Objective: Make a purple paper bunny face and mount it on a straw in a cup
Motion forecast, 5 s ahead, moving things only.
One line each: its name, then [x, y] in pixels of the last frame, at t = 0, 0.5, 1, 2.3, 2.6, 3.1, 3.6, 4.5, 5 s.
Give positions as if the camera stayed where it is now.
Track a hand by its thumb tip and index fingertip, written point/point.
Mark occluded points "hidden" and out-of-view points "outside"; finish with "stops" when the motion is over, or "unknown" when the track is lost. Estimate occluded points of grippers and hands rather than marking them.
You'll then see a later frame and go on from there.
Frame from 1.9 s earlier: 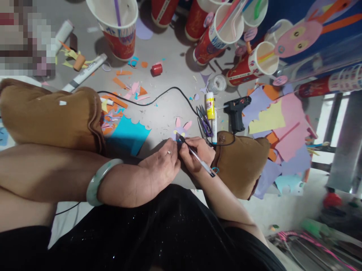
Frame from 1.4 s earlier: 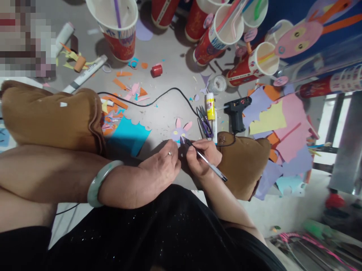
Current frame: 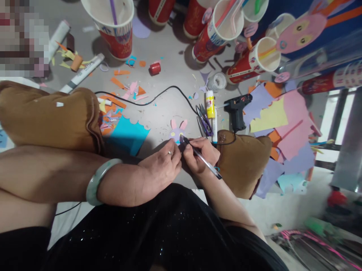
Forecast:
right hand: [188, 144]/[188, 145] [189, 144]/[189, 145] [191, 145]/[192, 146] [180, 145]/[183, 144] [181, 145]/[182, 144] [182, 145]/[185, 145] [186, 145]/[189, 145] [190, 144]/[193, 144] [191, 143]/[193, 144]

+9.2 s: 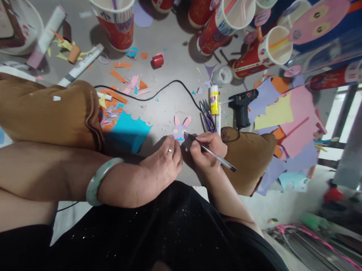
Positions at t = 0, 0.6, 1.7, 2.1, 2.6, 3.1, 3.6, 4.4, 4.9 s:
clear pen with black grip: [210, 151] [209, 156] [200, 152] stops
right hand: [194, 140]/[197, 141] [189, 146]/[195, 144] [184, 141]/[187, 142] stops

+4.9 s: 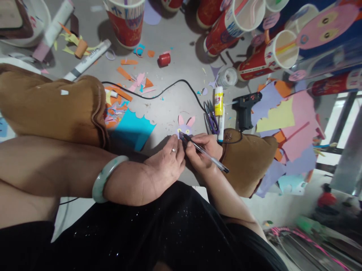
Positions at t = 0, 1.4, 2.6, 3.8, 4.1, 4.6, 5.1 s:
clear pen with black grip: [204, 152] [204, 152] [213, 153] stops
right hand: [189, 142]/[192, 142] [188, 142]/[192, 142] [196, 141]/[200, 141] stops

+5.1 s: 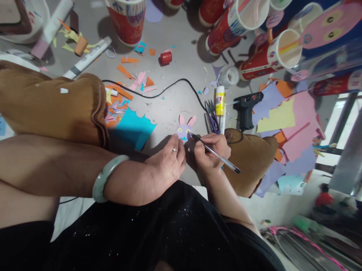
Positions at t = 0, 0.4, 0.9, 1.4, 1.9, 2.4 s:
clear pen with black grip: [214, 152] [215, 153] [217, 156] [205, 153] stops
right hand: [197, 140]/[201, 141] [197, 140]/[201, 141] [199, 142]/[203, 144] [189, 142]/[193, 142] stops

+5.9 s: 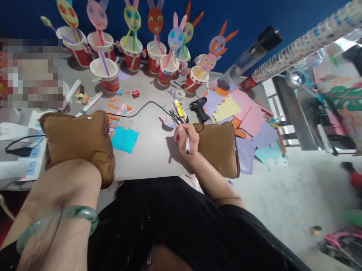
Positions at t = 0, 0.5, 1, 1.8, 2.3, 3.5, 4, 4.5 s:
purple paper bunny face: [170, 122] [179, 111] [178, 106] [173, 89] [172, 88] [161, 114] [166, 122] hidden
clear pen with black grip: [187, 137] [182, 129] [187, 120] [175, 95] [172, 93] [172, 129] [183, 121] [173, 128]
right hand: [179, 127]/[176, 128] [175, 130]/[177, 123] [182, 115]/[185, 107] [175, 95]/[174, 88] [176, 91]/[173, 84] [166, 122]/[168, 120] [169, 120]/[182, 114] [165, 130]/[172, 124]

